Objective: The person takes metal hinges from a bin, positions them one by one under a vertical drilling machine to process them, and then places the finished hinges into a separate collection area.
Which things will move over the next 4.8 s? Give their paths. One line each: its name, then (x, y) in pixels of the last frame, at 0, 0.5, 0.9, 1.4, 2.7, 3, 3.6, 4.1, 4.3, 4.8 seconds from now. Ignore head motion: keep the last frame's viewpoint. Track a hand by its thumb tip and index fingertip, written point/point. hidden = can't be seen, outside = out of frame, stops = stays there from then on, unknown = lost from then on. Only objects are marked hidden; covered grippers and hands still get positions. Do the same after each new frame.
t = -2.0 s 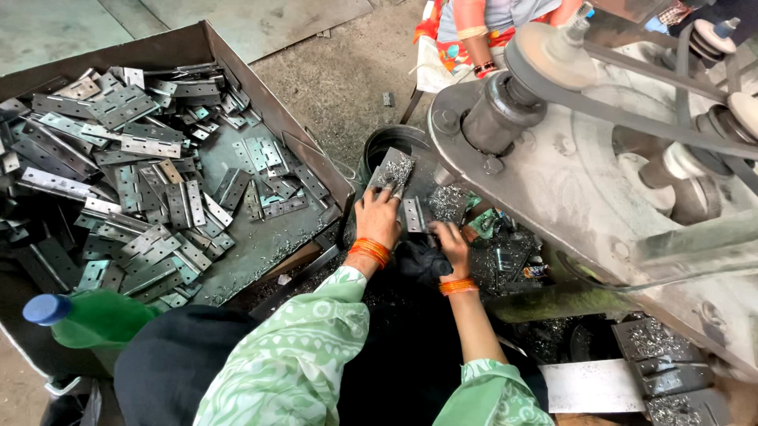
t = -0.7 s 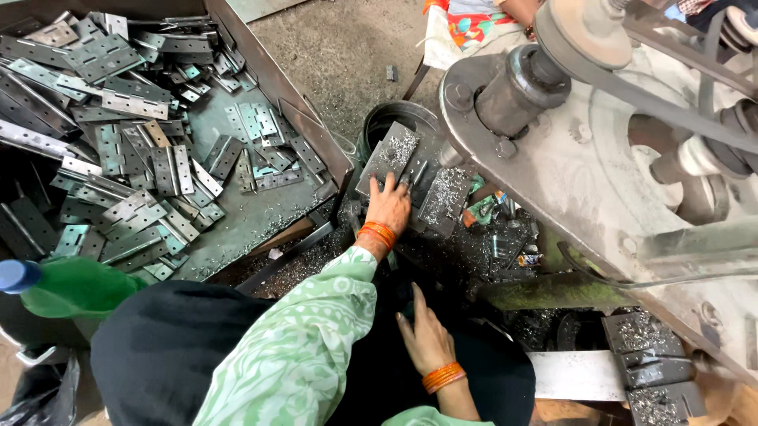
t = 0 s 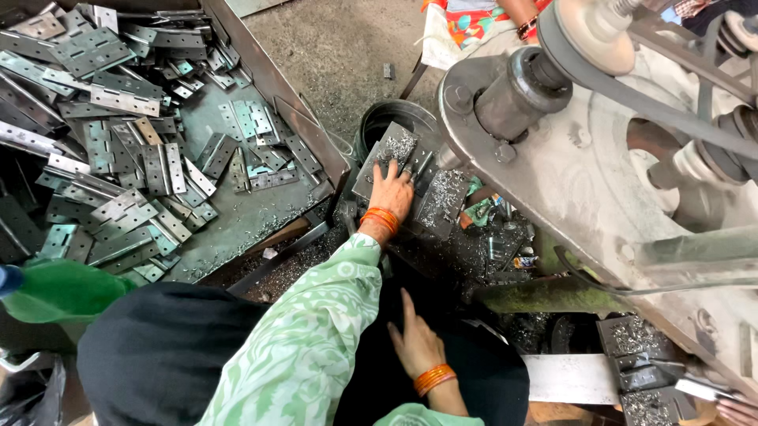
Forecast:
steel butt hinge: (420, 167) (424, 161) (426, 161) (430, 153) (427, 155) (427, 155) (427, 155) (427, 155) (427, 155) hidden
steel butt hinge: (239, 169) (239, 169) (239, 169) (239, 169) (239, 169) (244, 184) (244, 185) (291, 138) (426, 184) (458, 191)
cloth-wrapped lever handle: (394, 308) (402, 296) (388, 309) (391, 310) (401, 284) (396, 287) (390, 288) (384, 276) (387, 276) (397, 269)
left hand: (406, 189)/(406, 181) (406, 194)/(405, 185) (408, 193)/(408, 183) (414, 184)/(414, 176) (269, 184)/(266, 181) (262, 203)/(254, 195) (260, 209)/(245, 190) (286, 159)/(261, 138) (400, 200)/(399, 174) (397, 231)/(408, 198)
right hand: (392, 328)/(408, 291) (398, 313)/(416, 276) (381, 332)/(400, 293) (385, 333)/(403, 288) (395, 301)/(412, 264) (394, 305)/(410, 269) (391, 308)/(404, 271) (389, 301)/(405, 263) (395, 304)/(413, 267) (404, 296)/(430, 265)

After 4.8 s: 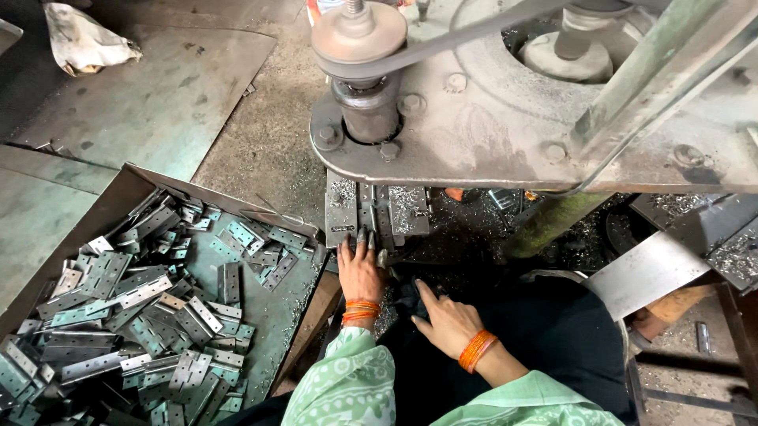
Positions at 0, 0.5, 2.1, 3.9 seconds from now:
steel butt hinge: (373, 219) (366, 206) (373, 214) (380, 204)
cloth-wrapped lever handle: (405, 296) (422, 330) (404, 270) hidden
left hand: (382, 267)/(370, 235) (374, 237)/(367, 227) (373, 249)/(371, 234) (375, 245)/(374, 234)
right hand: (415, 320)/(421, 278) (434, 353)/(437, 310) outside outside/(541, 419)

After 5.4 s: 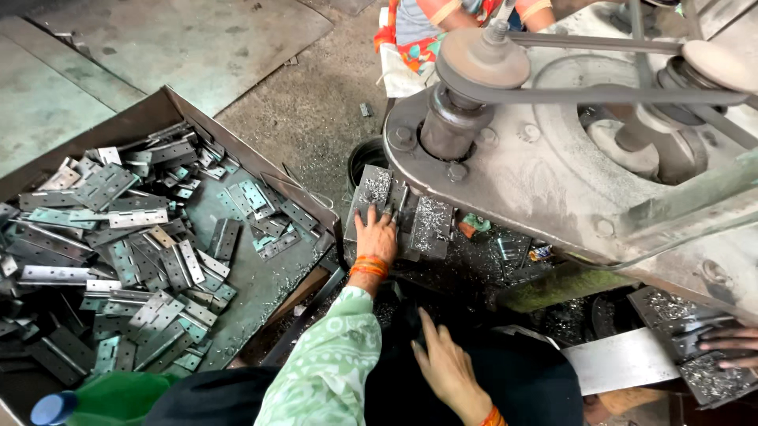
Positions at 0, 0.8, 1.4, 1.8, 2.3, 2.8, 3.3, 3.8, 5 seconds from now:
steel butt hinge: (400, 204) (399, 205) (402, 200) (404, 201) (397, 229) (397, 230) (405, 238) (398, 223) (397, 210)
cloth-wrapped lever handle: (406, 322) (402, 332) (403, 332) (399, 353) (406, 325) (409, 318) (417, 272) (417, 272) (420, 330)
left hand: (390, 233)/(391, 222) (392, 229)/(391, 218) (393, 224)/(394, 213) (394, 225)/(394, 213) (386, 265)/(385, 255) (383, 269)/(384, 253) (381, 234)/(382, 227) (380, 234)/(374, 222) (388, 240)/(388, 232)
right hand: (416, 348)/(426, 311) (414, 361)/(417, 318) (418, 356)/(416, 316) (412, 385)/(409, 340) (417, 349)/(415, 309) (421, 334)/(425, 298) (433, 244)/(435, 231) (411, 253)/(407, 237) (422, 353)/(432, 319)

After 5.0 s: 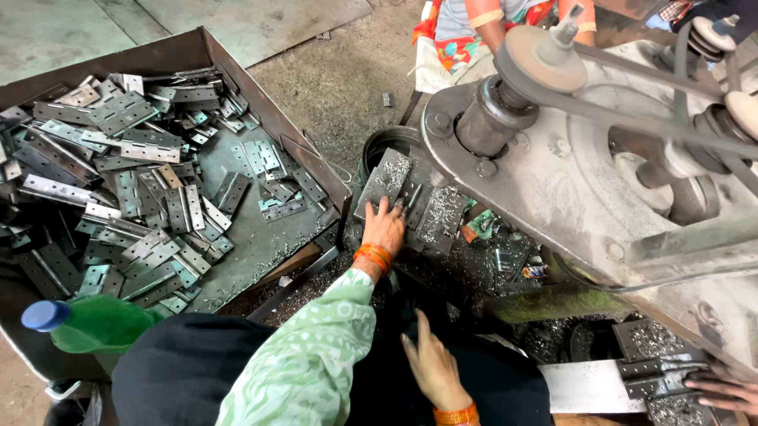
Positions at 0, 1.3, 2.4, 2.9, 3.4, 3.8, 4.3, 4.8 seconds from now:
steel butt hinge: (412, 198) (411, 180) (413, 179) (413, 179) (413, 179) (413, 179) hidden hidden
steel butt hinge: (283, 208) (283, 208) (283, 208) (286, 201) (275, 187) (402, 217) (408, 204) (405, 195)
cloth-wrapped lever handle: (406, 319) (403, 315) (401, 317) (398, 315) (394, 309) (399, 313) (399, 311) (398, 321)
left hand: (396, 225)/(397, 218) (404, 214)/(403, 208) (281, 208)/(262, 203) (276, 211)/(265, 210) (276, 196)/(269, 177) (395, 254)/(408, 243) (393, 230)/(393, 219) (393, 227)/(392, 218)
right hand: (406, 342)/(422, 312) (404, 337)/(420, 307) (403, 335)/(419, 304) (400, 331)/(416, 303) (398, 328)/(413, 298) (398, 329)/(413, 297) (399, 328)/(417, 300) (396, 341)/(416, 309)

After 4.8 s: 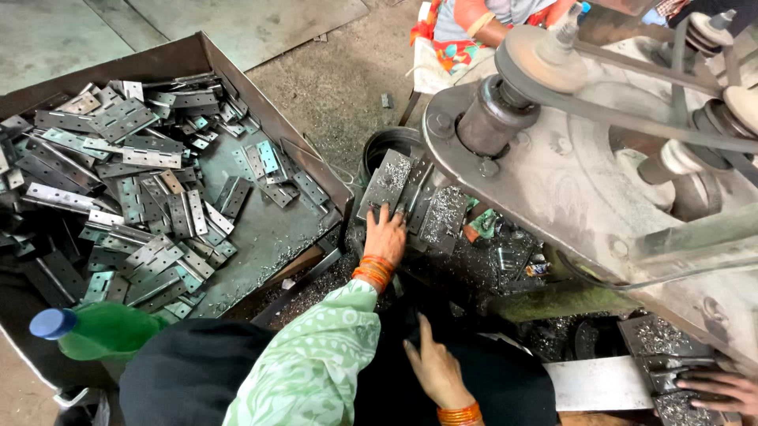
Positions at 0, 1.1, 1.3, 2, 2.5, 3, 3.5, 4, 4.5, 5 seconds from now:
steel butt hinge: (413, 199) (416, 191) (418, 194) (422, 190) (423, 188) (409, 227) (415, 223) (438, 225) (418, 216) (413, 206)
cloth-wrapped lever handle: (407, 325) (397, 341) (408, 324) (410, 326) (403, 336) (408, 318) (414, 302) (426, 264) (426, 264) (411, 307)
left hand: (402, 231)/(400, 222) (405, 218)/(404, 209) (407, 218)/(407, 210) (411, 212)/(411, 205) (410, 211)/(410, 202) (388, 260)/(391, 249) (399, 245)/(404, 230) (407, 213)/(415, 205) (396, 238)/(402, 223) (401, 235)/(401, 226)
right hand: (406, 345)/(426, 313) (394, 360)/(413, 324) (409, 342)/(425, 309) (412, 346)/(427, 314) (402, 359)/(420, 321) (410, 333)/(426, 301) (427, 313)/(434, 290) (457, 239)/(463, 231) (427, 251)/(425, 231) (413, 327)/(431, 296)

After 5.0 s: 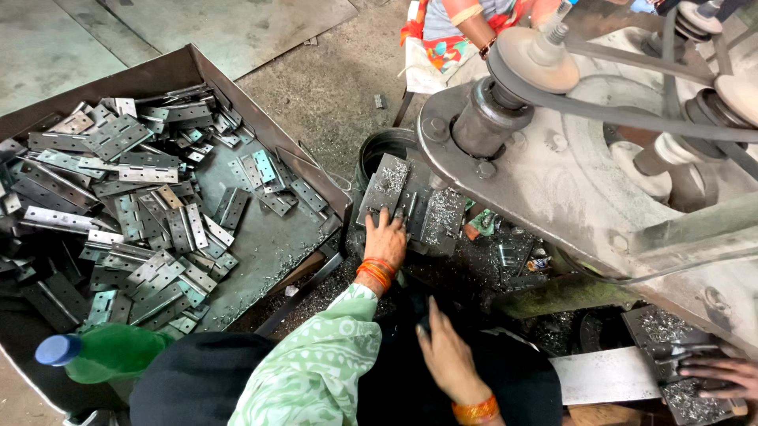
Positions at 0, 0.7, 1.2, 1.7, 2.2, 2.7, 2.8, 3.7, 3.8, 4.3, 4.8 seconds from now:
steel butt hinge: (411, 208) (414, 202) (416, 199) (416, 194) (415, 183) stops
steel butt hinge: (219, 232) (219, 232) (219, 232) (219, 232) (219, 232) (219, 232) (219, 232) (200, 211) (222, 196) (409, 221) (403, 223)
cloth-wrapped lever handle: (416, 310) (411, 337) (416, 331) (410, 338) (406, 345) (413, 320) (409, 319) (408, 322) (405, 321) (410, 319) (416, 315)
left hand: (401, 238)/(400, 229) (404, 229)/(403, 221) (405, 223)/(405, 215) (408, 225)/(406, 216) (407, 215)/(408, 207) (288, 221)/(278, 205) (272, 226)/(257, 212) (223, 216)/(214, 202) (236, 208)/(229, 190) (402, 249)/(416, 232) (395, 252)/(397, 238)
right hand: (419, 330)/(435, 298) (408, 364)/(425, 329) (417, 354)/(434, 320) (410, 360)/(427, 323) (404, 370)/(420, 331) (414, 340)/(427, 308) (412, 340)/(425, 308) (413, 340)/(425, 307) (411, 337)/(423, 304) (413, 337)/(426, 304) (414, 335)/(440, 299)

